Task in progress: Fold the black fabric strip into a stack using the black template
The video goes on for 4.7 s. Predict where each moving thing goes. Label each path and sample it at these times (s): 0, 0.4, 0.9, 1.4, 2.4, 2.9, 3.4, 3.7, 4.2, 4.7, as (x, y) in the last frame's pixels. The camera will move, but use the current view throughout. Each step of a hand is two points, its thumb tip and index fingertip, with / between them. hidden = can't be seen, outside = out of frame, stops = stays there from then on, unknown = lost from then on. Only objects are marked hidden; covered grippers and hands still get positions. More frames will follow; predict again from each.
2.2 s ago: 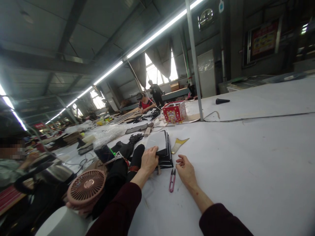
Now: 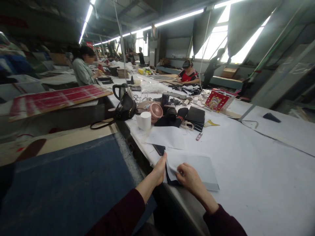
black fabric stack: (171, 180) (174, 180) (172, 179) (178, 172) (188, 169) (191, 170) (194, 169) (195, 169) (199, 181) (229, 213)
small white paper sheet: (193, 171) (194, 170) (195, 171) (198, 170) (179, 123) (186, 131) stops
translucent white paper sheet: hidden hidden hidden hidden hidden (169, 180) (173, 180) (176, 180) (179, 162) (166, 135)
left hand: (166, 152)/(173, 155) (166, 152)/(175, 155) (164, 151)/(173, 153) (169, 154)/(171, 153) (172, 161)/(168, 152) (174, 163)/(171, 155) (175, 169)/(175, 157) (174, 175)/(176, 156) (168, 173)/(173, 156) (165, 120)/(163, 113)
right hand: (178, 173)/(178, 174) (181, 167)/(184, 174) (178, 171)/(177, 171) (182, 163)/(180, 165) (178, 128)/(181, 120) (182, 187)/(178, 170) (184, 180)/(181, 170) (186, 180)/(181, 168) (213, 207)/(201, 193) outside/(249, 233)

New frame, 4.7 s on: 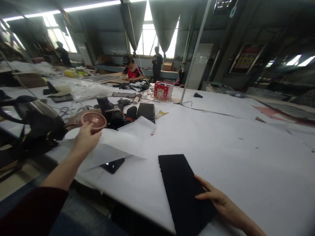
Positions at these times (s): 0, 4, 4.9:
black fabric stack: (183, 191) (171, 189) (172, 190)
translucent white paper sheet: (111, 147) (136, 154) (136, 154)
right hand: (205, 200)/(197, 198) (182, 181)/(177, 174) (162, 187)/(172, 168)

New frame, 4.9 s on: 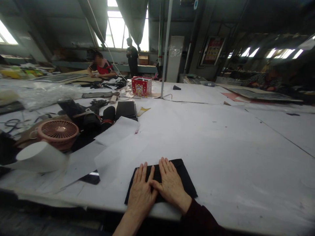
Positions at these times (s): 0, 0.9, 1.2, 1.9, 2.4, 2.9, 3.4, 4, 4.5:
left hand: (155, 184)/(154, 167) (158, 184)/(154, 167) (158, 184)/(154, 167) (166, 162)/(164, 153) (166, 166)/(166, 157) (165, 166)/(166, 157) (166, 166)/(166, 157) (163, 181)/(152, 161) unknown
right hand: (151, 182)/(159, 161) (166, 142)/(168, 135) (160, 154)/(162, 144) (164, 154)/(162, 146) (172, 153)/(170, 144) (165, 155)/(163, 151) (178, 154)/(176, 144) (160, 157)/(159, 146) (146, 160)/(144, 150)

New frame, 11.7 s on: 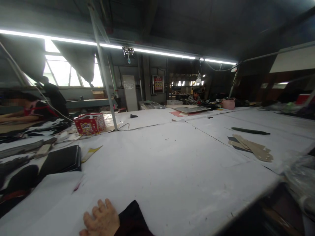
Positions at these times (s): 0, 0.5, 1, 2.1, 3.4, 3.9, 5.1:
black fabric stack: (129, 221) (110, 234) outside outside outside outside outside
right hand: outside/(85, 215) (112, 216)/(113, 198) (114, 216)/(112, 201) (123, 214)/(125, 209) (112, 213)/(108, 211) (113, 218)/(103, 215) (100, 222)/(98, 219)

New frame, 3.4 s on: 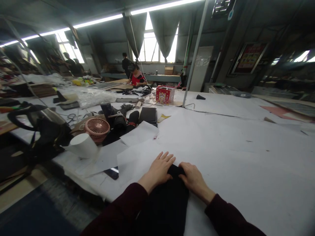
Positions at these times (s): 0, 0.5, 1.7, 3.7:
black fabric stack: (166, 203) (166, 207) (168, 215) (179, 188)
left hand: (172, 179)/(176, 159) (169, 177)/(173, 169) (176, 170)/(176, 162) unknown
right hand: (183, 175)/(179, 171) (185, 181)/(177, 172) (179, 177)/(176, 172) (174, 168)/(178, 155)

